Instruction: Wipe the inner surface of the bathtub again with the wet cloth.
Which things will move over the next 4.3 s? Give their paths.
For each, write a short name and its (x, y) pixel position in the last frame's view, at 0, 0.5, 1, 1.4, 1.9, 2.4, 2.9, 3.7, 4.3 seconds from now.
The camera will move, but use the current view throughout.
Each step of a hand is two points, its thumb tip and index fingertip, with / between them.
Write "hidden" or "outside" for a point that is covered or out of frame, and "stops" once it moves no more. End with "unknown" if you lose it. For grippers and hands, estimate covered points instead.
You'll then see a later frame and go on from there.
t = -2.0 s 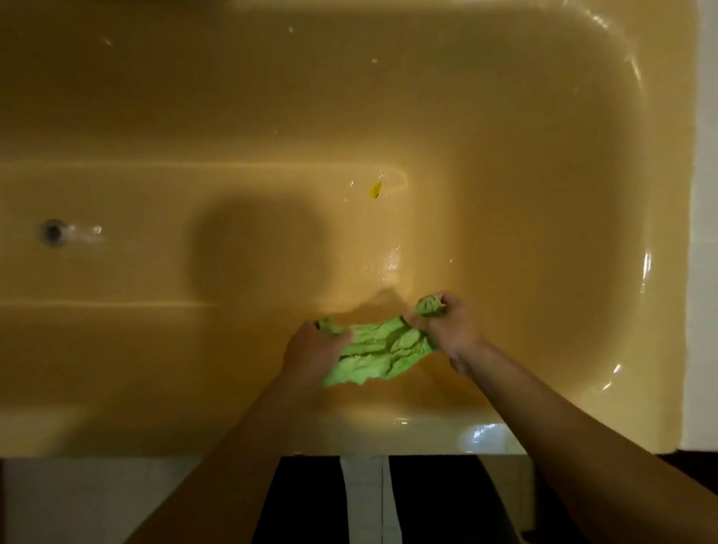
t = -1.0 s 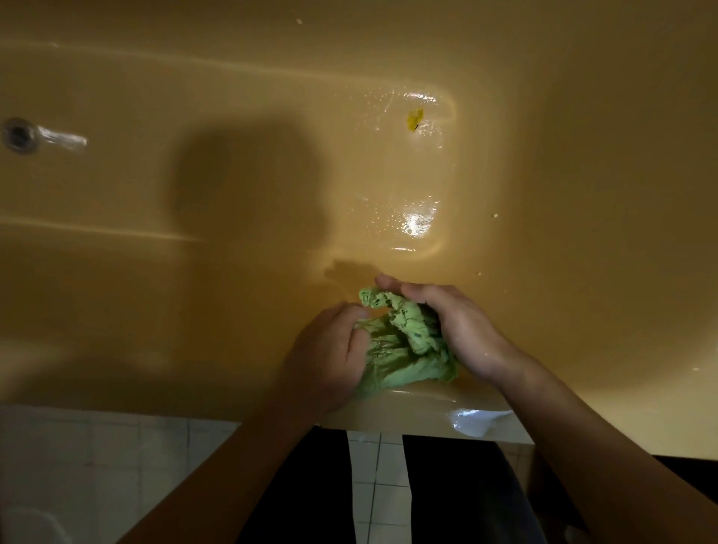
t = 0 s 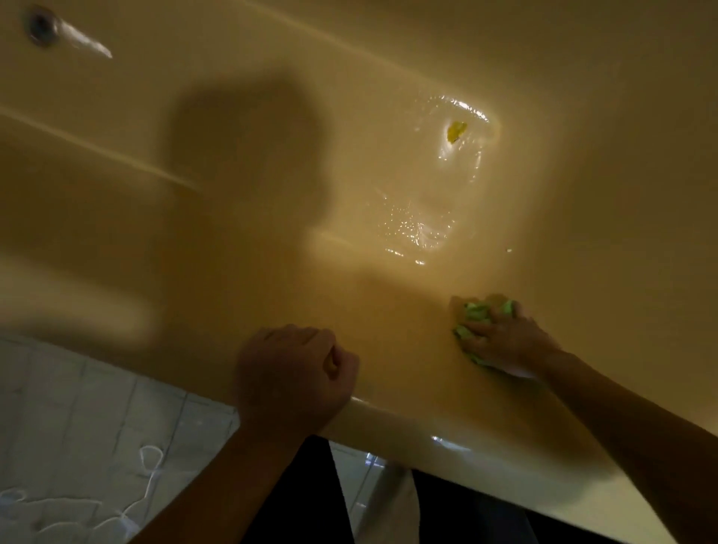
green cleaning cloth: (482, 328) (444, 346) (377, 344) (420, 325) (420, 315) (416, 308) (367, 311) (326, 301) (297, 296)
left hand: (331, 339)/(319, 364) (329, 332)/(318, 360) (306, 322)/(296, 358) (297, 322)/(292, 357) (274, 315)/(279, 348) (220, 310)/(245, 306) (200, 306)/(218, 283) (179, 307)/(185, 275) (133, 292)/(164, 292)
right hand: (462, 334)/(463, 327) (437, 357)/(419, 332) (376, 364)/(350, 329) (382, 316)/(383, 300) (398, 298)/(394, 284) (387, 298)/(393, 288) (346, 303)/(340, 282) (284, 276)/(294, 264) (248, 279)/(277, 262)

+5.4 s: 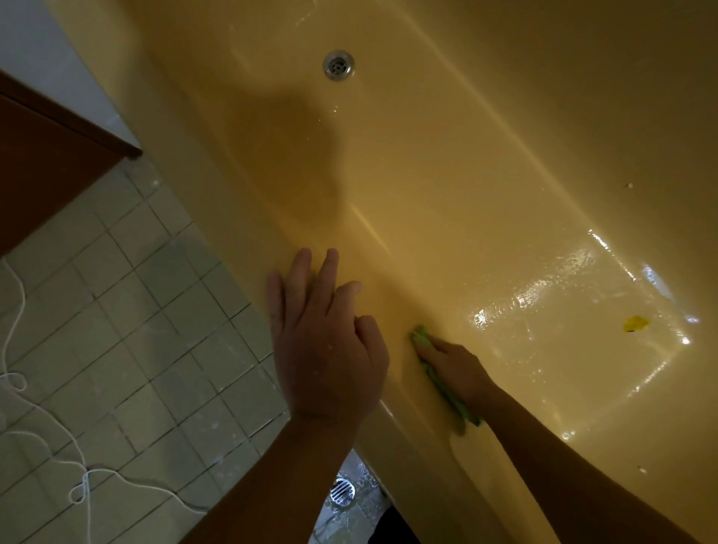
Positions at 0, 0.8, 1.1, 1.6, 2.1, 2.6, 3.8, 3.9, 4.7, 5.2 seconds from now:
green cleaning cloth: (440, 379) (383, 325) (405, 336) (408, 334) (413, 334) (412, 332) (314, 226) (268, 186) (350, 251) (333, 232)
left hand: (350, 314)/(355, 288) (321, 283)/(324, 256) (315, 271)/(313, 237) (295, 246)/(294, 213) (281, 232)/(285, 202) (265, 222)/(274, 194) (227, 153)/(234, 136) (224, 144)/(230, 130) (183, 97)/(186, 82) (164, 70)/(171, 56)
right hand: (415, 335)/(419, 330) (380, 324)/(374, 294) (382, 295)/(390, 290) (387, 291)/(398, 296) (387, 294)/(400, 296) (387, 290)/(401, 295) (303, 193)/(318, 193) (262, 175)/(267, 153) (330, 209)/(346, 230) (316, 193)/(334, 210)

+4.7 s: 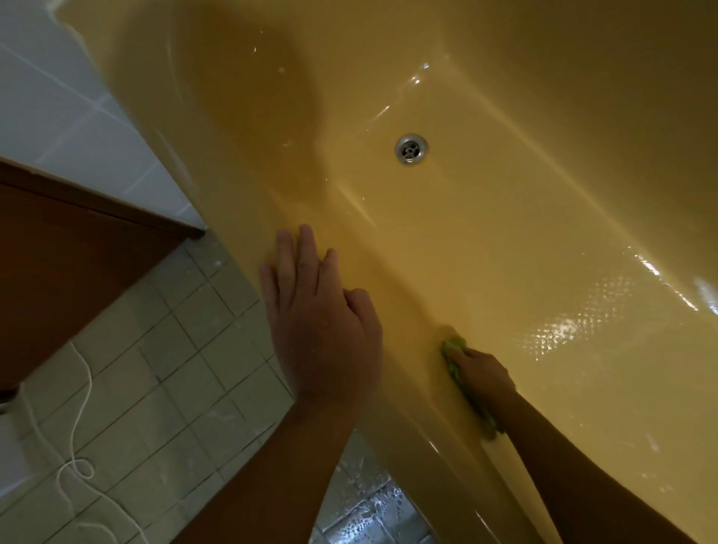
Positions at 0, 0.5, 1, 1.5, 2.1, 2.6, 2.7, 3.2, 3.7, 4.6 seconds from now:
green cleaning cloth: (464, 379) (443, 356) (405, 318) (381, 289) (393, 294) (372, 272) (375, 276) (367, 271) (350, 247) (262, 135)
left hand: (336, 286)/(323, 252) (311, 254)/(305, 223) (297, 232)/(293, 204) (280, 220)/(268, 187) (265, 200)/(255, 168) (241, 169)/(234, 139) (241, 164)/(234, 136) (229, 149)/(226, 122) (216, 122)/(212, 89) (193, 76)/(202, 41)
right hand: (443, 336)/(450, 345) (425, 317)/(433, 321) (393, 288)/(397, 286) (372, 269)/(375, 261) (380, 261)/(390, 267) (356, 242)/(366, 242) (358, 239)/(370, 244) (346, 230)/(359, 236) (334, 209)/(350, 221) (252, 127)/(263, 114)

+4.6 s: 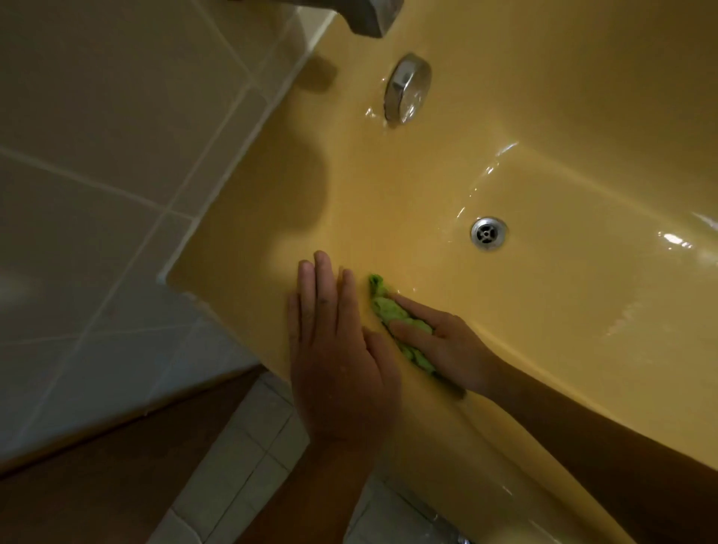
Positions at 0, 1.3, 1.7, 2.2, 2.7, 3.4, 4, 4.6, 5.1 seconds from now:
green cleaning cloth: (399, 323) (366, 253) (386, 271) (379, 200) (417, 229) (440, 92) (491, 29) (566, 8) (603, 18)
left hand: (354, 325)/(339, 270) (333, 196)/(346, 155) (345, 157)/(361, 129) (370, 79)/(388, 54) (375, 60)/(402, 31) (399, 25)/outside outside outside outside
right hand: (391, 323)/(385, 293) (361, 238)/(383, 228) (390, 255)/(402, 254) (385, 181)/(401, 180) (403, 216)/(430, 219) (459, 57)/(485, 69) outside/(543, 27) outside outside

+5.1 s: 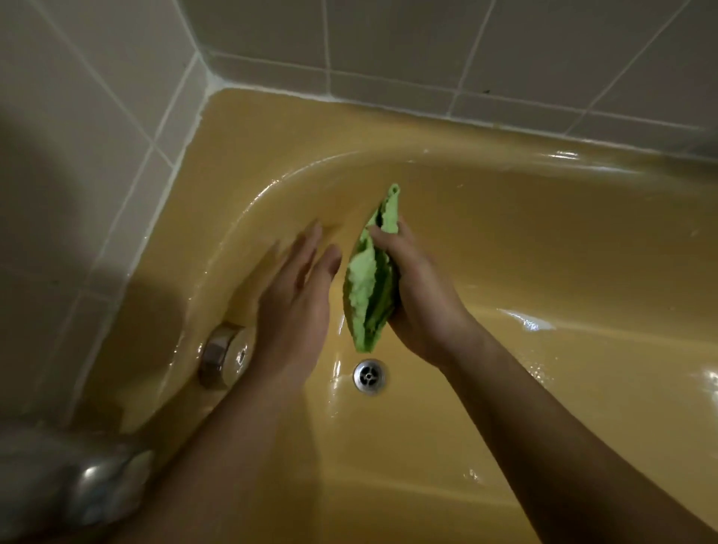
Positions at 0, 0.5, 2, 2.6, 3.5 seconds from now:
green cleaning cloth: (372, 275) (368, 246) (459, 189) (472, 207) (509, 226)
left hand: (336, 246)/(343, 233) (334, 221)/(367, 213) (468, 181)/(412, 190) (482, 199)/(430, 209) (514, 212)/(457, 221)
right hand: (367, 230)/(355, 221) (487, 208)/(476, 157) (591, 232)/(558, 209) (608, 209)/(575, 188) (630, 213)/(604, 185)

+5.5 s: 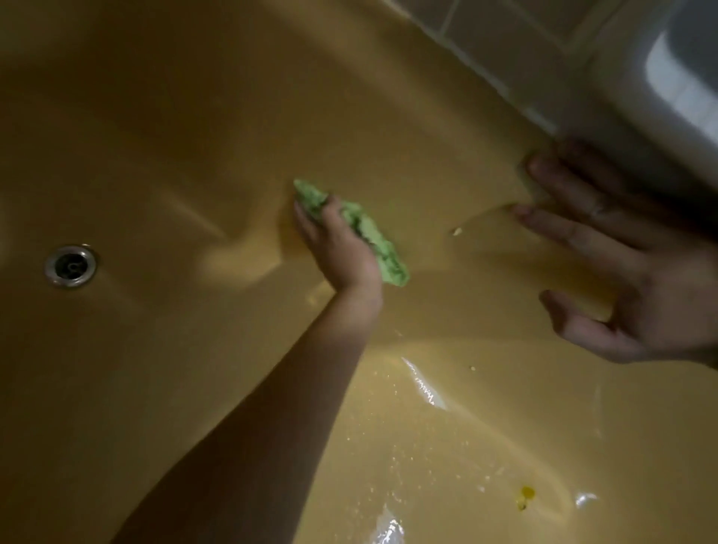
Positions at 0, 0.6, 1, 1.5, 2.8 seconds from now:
green cleaning cloth: hidden (357, 253) hidden hidden (461, 327)

